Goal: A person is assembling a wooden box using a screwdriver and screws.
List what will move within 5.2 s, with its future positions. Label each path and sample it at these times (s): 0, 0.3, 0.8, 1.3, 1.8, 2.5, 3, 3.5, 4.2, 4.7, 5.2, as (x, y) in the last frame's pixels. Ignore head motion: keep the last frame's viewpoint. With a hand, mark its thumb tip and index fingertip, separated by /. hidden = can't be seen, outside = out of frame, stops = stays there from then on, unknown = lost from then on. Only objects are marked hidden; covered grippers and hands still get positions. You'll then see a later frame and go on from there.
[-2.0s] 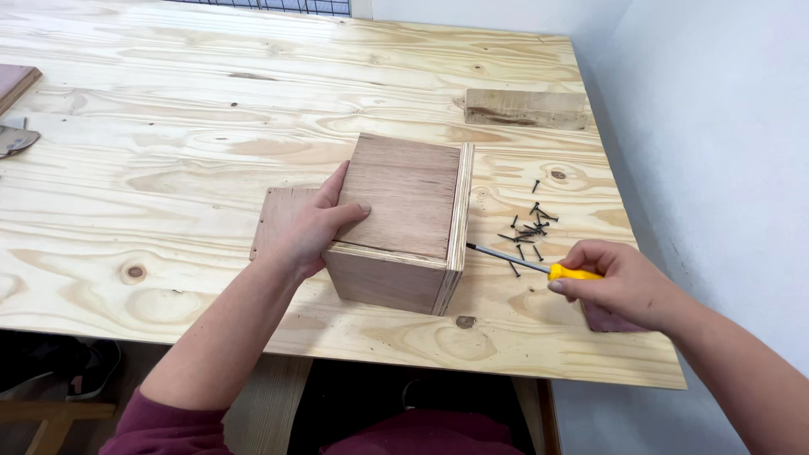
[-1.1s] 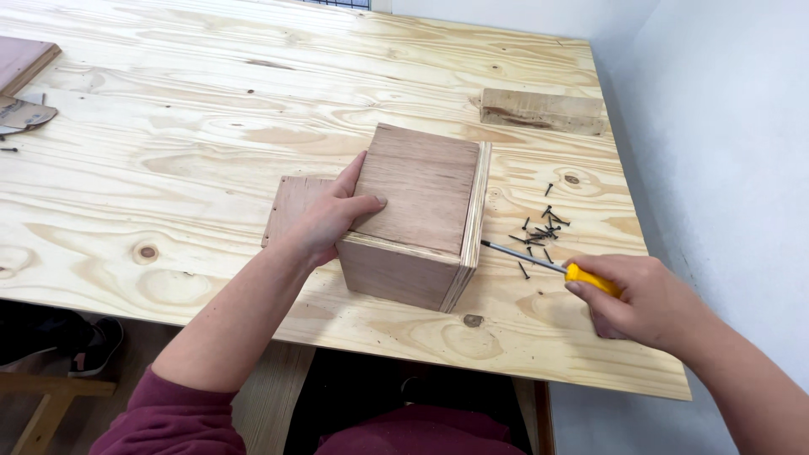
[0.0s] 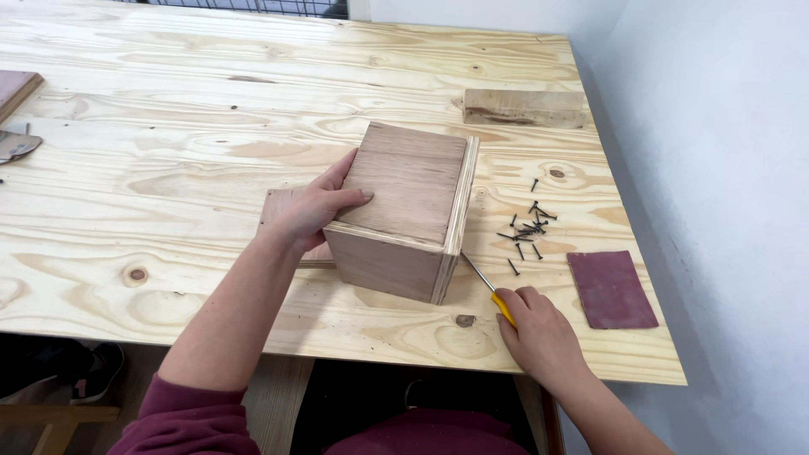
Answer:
partly assembled wooden box: (401, 212) (402, 216) (415, 224) stops
left hand: (369, 193)/(362, 149) (375, 192)/(362, 150) (481, 132)/(448, 132) (462, 139)/(446, 148) stops
right hand: (503, 317)/(500, 297) (506, 305)/(518, 279) (519, 265)/(525, 254) (512, 271)/(512, 272) (515, 269)/(516, 268) (492, 176)/(488, 174) (486, 178)/(488, 170) (487, 170)/(479, 186) (488, 180)/(486, 174) (488, 169)/(476, 187) (483, 183)/(487, 172)

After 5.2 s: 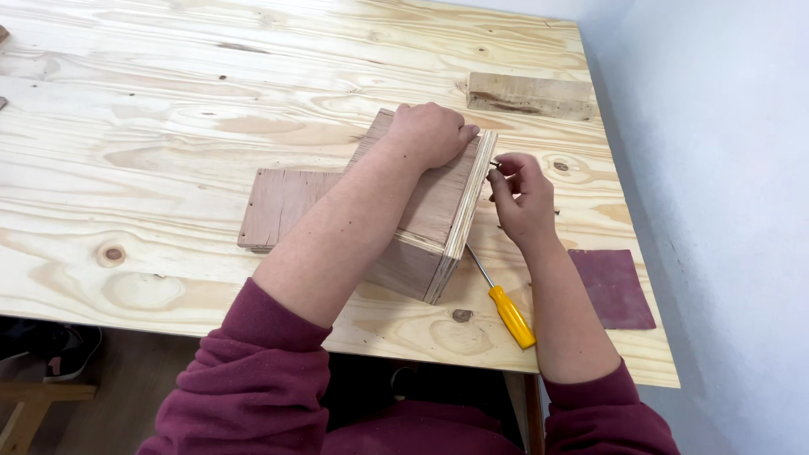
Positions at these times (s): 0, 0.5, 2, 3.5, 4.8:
yellow-handled screwdriver: (497, 292) (497, 292) (565, 252) (591, 224) (588, 212)
black screw: (494, 163) (493, 165) (503, 182) (506, 182) (503, 176)
left hand: (473, 123)/(459, 133) (473, 123)/(460, 132) (485, 142)/(472, 150) (490, 142)/(467, 154) (487, 134)/(465, 147)
right hand: (495, 173)/(500, 161) (499, 163)/(492, 167) (575, 281)/(589, 256) (638, 245)/(638, 239) (624, 243)/(655, 205)

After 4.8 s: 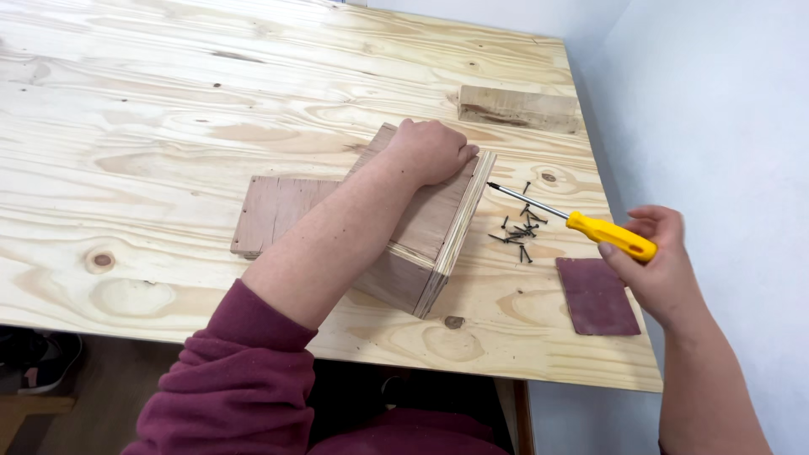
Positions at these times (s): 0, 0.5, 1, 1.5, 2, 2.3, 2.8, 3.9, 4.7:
yellow-handled screwdriver: (573, 220) (567, 229) (562, 229) (560, 228) (561, 230) (558, 233) (562, 223) (556, 240) (560, 312)
left hand: (476, 145)/(455, 157) (479, 148)/(458, 157) (477, 147)/(458, 158) (477, 148)/(459, 158) (477, 149)/(460, 160) (479, 149)/(462, 162) (479, 148)/(462, 159) (477, 148)/(460, 159) (512, 186)/(482, 179)
right hand: (606, 249)/(635, 213) (589, 258)/(603, 235) (579, 247)/(580, 234) (578, 224)/(569, 239) (560, 253)/(585, 230) (561, 233)/(571, 255) (564, 234)/(591, 253) (554, 234)/(551, 260) (568, 317)/(545, 314)

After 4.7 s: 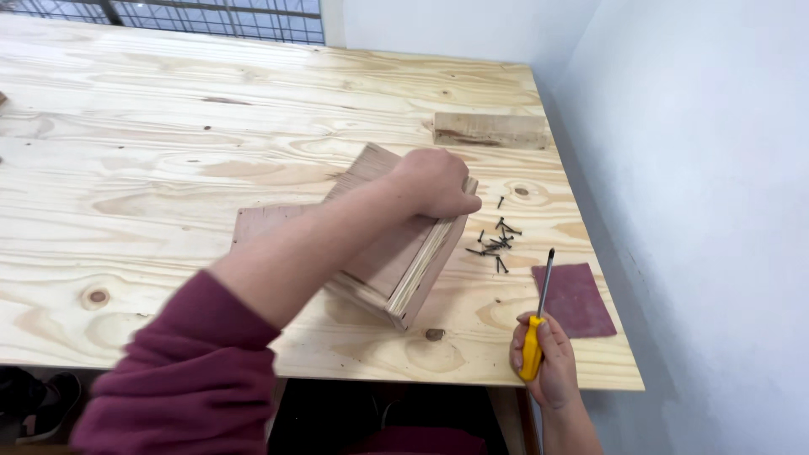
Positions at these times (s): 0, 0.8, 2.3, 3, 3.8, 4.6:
yellow-handled screwdriver: (537, 318) (555, 315) (524, 326) (519, 332) stops
partly assembled wooden box: (398, 240) (409, 280) (402, 292) stops
plywood panel with drilled holes: (272, 224) (272, 224) (287, 206) (382, 190) (357, 210) (342, 206)
left hand: (474, 201)/(448, 197) (440, 304)/(409, 306) (276, 185)/(249, 200) (333, 177)/(345, 164) (298, 211)/(304, 184) (286, 221)/(290, 196)
right hand: (542, 322)/(521, 321) (568, 317)/(543, 317) (532, 331)/(520, 325) (523, 346)/(523, 324) (497, 263)/(503, 269) (476, 302)/(478, 297)

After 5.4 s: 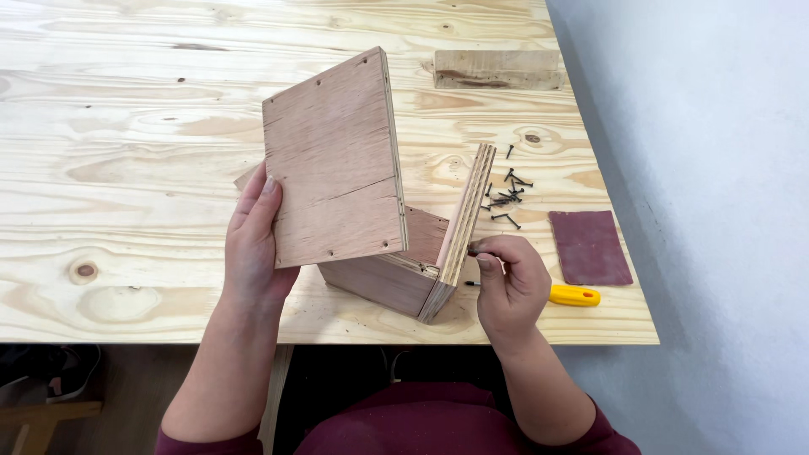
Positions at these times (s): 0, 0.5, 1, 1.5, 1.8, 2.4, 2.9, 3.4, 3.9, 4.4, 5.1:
yellow-handled screwdriver: (536, 292) (534, 291) (588, 284) (580, 291) (589, 285) (594, 282) (596, 273) (591, 263) (580, 238) stops
partly assembled wooden box: (408, 255) (408, 255) (408, 255) (408, 255) (408, 255) (408, 255) (408, 255) (408, 255) (397, 254) (389, 254) (384, 248)
plywood panel with drilled holes: (334, 163) (340, 167) (342, 169) (341, 166) (340, 167) (339, 167) (338, 165) (337, 167) (320, 176) (327, 184) (368, 188)
left hand: (270, 187)/(273, 158) (272, 183)/(277, 152) (278, 182)/(285, 150) (279, 180)/(280, 149) (278, 180)/(280, 150) (278, 181)/(278, 149) (276, 180)/(278, 148) (274, 179)/(283, 147) (258, 208)/(253, 180) (263, 204)/(264, 175) (309, 170)/(322, 145)
right hand: (484, 251)/(480, 251) (533, 280)/(552, 257) (606, 299)/(615, 286) (601, 299)/(614, 288) (629, 311)/(641, 295) (688, 299)/(682, 273) (696, 291)/(696, 266) (668, 276)/(691, 254) (652, 240)/(655, 216) (635, 238)/(646, 212) (652, 240)/(658, 212)

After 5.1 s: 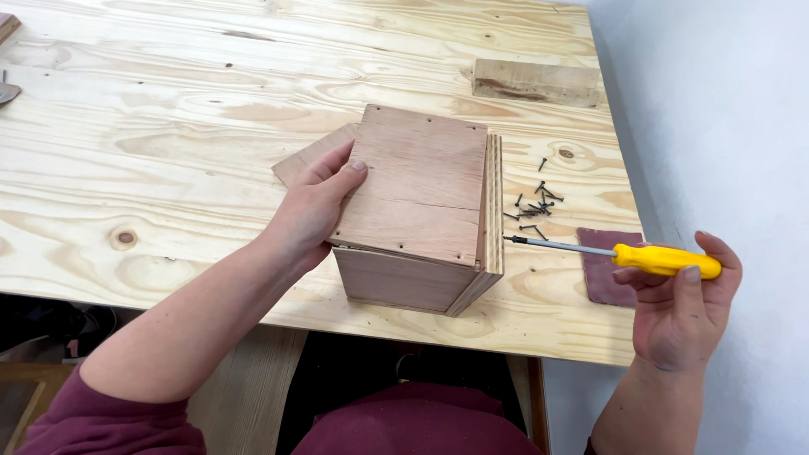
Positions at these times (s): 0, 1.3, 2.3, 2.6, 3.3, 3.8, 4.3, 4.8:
left hand: (362, 163)/(374, 140) (366, 175)/(378, 142) (366, 174)/(377, 143) (365, 175)/(375, 144) (362, 172)/(379, 145) (370, 179)/(383, 153) stops
right hand: (694, 265)/(701, 238) (687, 268)/(715, 237) (703, 274)/(695, 251) (691, 277)/(701, 251) (688, 281)/(695, 257) (689, 283)/(695, 257) (685, 271)/(689, 242) (702, 286)/(699, 242)

